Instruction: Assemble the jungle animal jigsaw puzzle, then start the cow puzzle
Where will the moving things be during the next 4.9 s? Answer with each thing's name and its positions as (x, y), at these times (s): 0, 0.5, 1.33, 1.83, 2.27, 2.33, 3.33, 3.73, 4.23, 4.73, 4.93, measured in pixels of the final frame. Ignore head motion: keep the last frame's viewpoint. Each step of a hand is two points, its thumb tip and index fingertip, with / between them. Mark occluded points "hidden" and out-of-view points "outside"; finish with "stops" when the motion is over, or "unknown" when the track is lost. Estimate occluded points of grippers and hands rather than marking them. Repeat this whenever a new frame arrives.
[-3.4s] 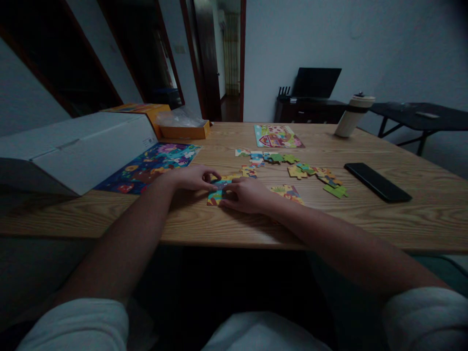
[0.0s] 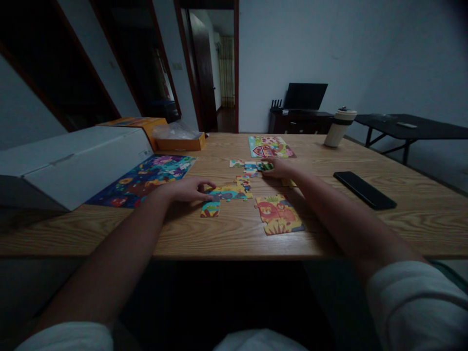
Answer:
orange patterned puzzle piece: (315, 181) (315, 181) (315, 181) (315, 181) (315, 181) (316, 182) (331, 190) (326, 186) (280, 175) (237, 173) (232, 179)
leafy green puzzle piece: (266, 167) (279, 156) (289, 167) hidden hidden hidden hidden hidden hidden hidden hidden
right hand: (263, 174)/(261, 160) (272, 162)/(274, 153) (282, 165)/(286, 157) (265, 176)/(265, 164) (287, 172)/(286, 163) (295, 175)/(293, 167) (324, 201)/(324, 175) (318, 198)/(318, 173) (266, 189)/(268, 162) (238, 182)/(242, 166) (245, 184)/(244, 178)

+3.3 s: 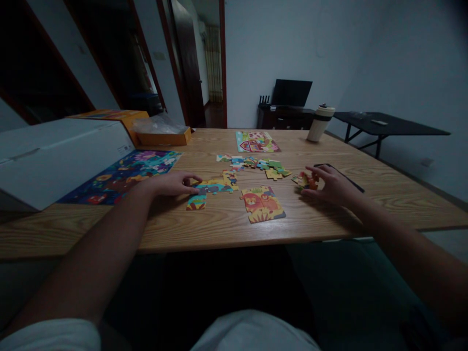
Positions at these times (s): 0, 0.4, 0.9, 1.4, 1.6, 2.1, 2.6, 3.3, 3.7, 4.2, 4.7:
orange patterned puzzle piece: (309, 180) (304, 177) (262, 167) (223, 168) (219, 174) (222, 178) (222, 179) (219, 176) stops
yellow and blue puzzle piece: (301, 181) (301, 181) (301, 181) (301, 181) (301, 181) (301, 181) (301, 181) (301, 181) (301, 181) (299, 181) (227, 167)
left hand: (200, 192)/(201, 182) (201, 191)/(201, 182) (209, 178)/(209, 175) (218, 168)/(221, 164) (215, 172)/(219, 168) (220, 179)/(220, 174) (218, 178)/(219, 174) (210, 175)/(214, 172) (201, 169)/(207, 168) (204, 170)/(207, 167) (225, 166)/(228, 163)
right hand: (304, 192)/(304, 168) (298, 188)/(298, 166) (250, 181)/(252, 156) (223, 176)/(228, 161) (231, 178)/(230, 173) (236, 176)/(235, 172) (239, 171)/(237, 169) (253, 154)/(250, 150) (312, 180)/(308, 174) (300, 185)/(302, 179) (232, 178)/(231, 163)

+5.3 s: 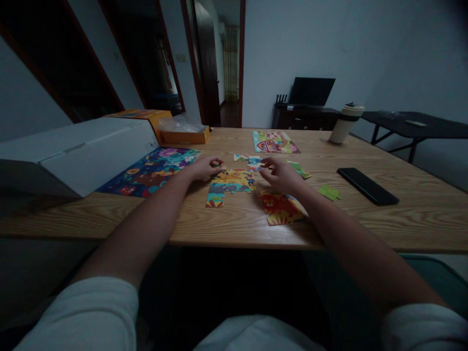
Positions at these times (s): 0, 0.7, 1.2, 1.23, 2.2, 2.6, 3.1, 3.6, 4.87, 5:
yellow and lime puzzle piece: (293, 176) (293, 176) (293, 176) (293, 176) (293, 176) (293, 176) (293, 176) (289, 177) (287, 170) (284, 172)
left hand: (223, 170)/(223, 166) (225, 176)/(225, 172) (237, 186)/(238, 178) (238, 186)/(239, 178) (233, 184)/(236, 177) (233, 184)/(236, 177) (231, 180)/(233, 175) (225, 179)/(228, 175) stops
right hand: (260, 171)/(260, 165) (275, 156)/(274, 149) (321, 162)/(320, 162) (321, 163)/(319, 162) (291, 177)/(290, 173) (302, 174)/(301, 170) (291, 176)/(295, 174) (291, 182)/(288, 181) (295, 171)/(288, 168) (292, 172)/(284, 170)

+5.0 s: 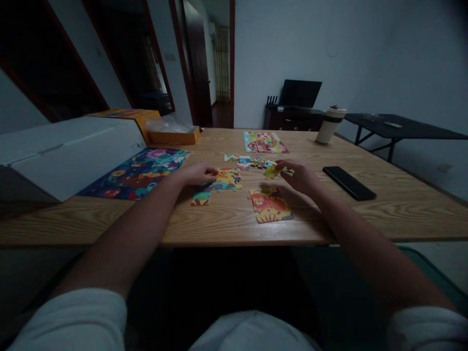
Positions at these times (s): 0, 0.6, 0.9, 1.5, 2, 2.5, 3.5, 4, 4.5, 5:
yellow and lime puzzle piece: (272, 172) (249, 183) (247, 182) (242, 187) (239, 194) (235, 195) (253, 173) (273, 177) (277, 178) (277, 178)
left hand: (216, 180)/(218, 175) (217, 181)/(219, 176) (225, 181)/(227, 175) (230, 189)/(236, 182) (228, 188)/(234, 182) (229, 188)/(234, 182) (228, 187)/(234, 181) (228, 184)/(233, 177) (210, 181)/(213, 175) (215, 182)/(216, 176)
right hand: (280, 172)/(273, 169) (261, 182)/(250, 181) (258, 184)/(248, 183) (256, 194)/(246, 189) (252, 200)/(239, 198) (245, 202)/(238, 203) (263, 180)/(255, 176) (278, 179)/(275, 175) (300, 167)/(297, 165) (311, 188)/(309, 183)

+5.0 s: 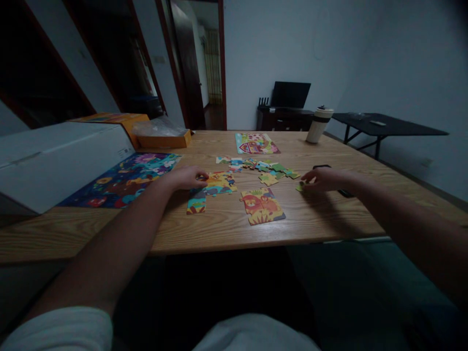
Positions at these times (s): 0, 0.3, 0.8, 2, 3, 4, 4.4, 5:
teal and yellow puzzle section: (213, 187) (213, 188) (207, 191) (197, 198) (197, 201) (201, 190) stops
yellow and lime puzzle piece: (268, 178) (268, 178) (268, 178) (268, 178) (268, 178) (268, 178) (268, 179) (250, 185)
green and teal puzzle piece: (291, 174) (290, 173) (244, 177) (227, 196) (222, 201) stops
left hand: (206, 185)/(208, 179) (208, 185)/(208, 179) (209, 186)/(210, 179) (223, 197)/(227, 185) (227, 193)/(225, 183) (223, 194)/(225, 182) (216, 189)/(220, 179) (213, 192)/(215, 178)
right hand: (302, 187)/(300, 182) (290, 177)/(291, 168) (249, 185)/(247, 170) (243, 205)/(239, 200) (240, 206)/(235, 206) (270, 160)/(270, 157) (268, 183)/(265, 173) (250, 179)/(248, 176)

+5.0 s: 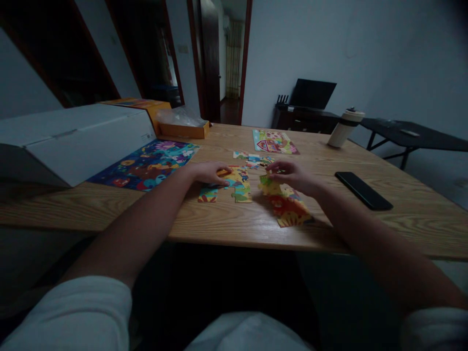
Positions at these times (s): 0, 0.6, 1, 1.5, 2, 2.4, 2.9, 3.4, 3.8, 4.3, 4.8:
orange lion puzzle section: (289, 210) (289, 210) (289, 210) (289, 210) (283, 205) (282, 192) (275, 189) (274, 190) stops
yellow and lime puzzle piece: (268, 182) (254, 188) (254, 193) (251, 194) (255, 194) stops
left hand: (228, 185)/(231, 172) (223, 184)/(228, 171) (223, 184)/(228, 171) (223, 184)/(227, 171) (249, 200)/(253, 188) stops
right hand: (269, 177)/(265, 173) (250, 190)/(246, 186) (250, 197)/(246, 195) (249, 198)/(246, 198) (281, 221)/(270, 191) (274, 207)/(271, 181) (267, 205)/(262, 177) (265, 203)/(262, 191) (267, 203)/(263, 199) (270, 201)/(265, 199) (267, 199)/(260, 195)

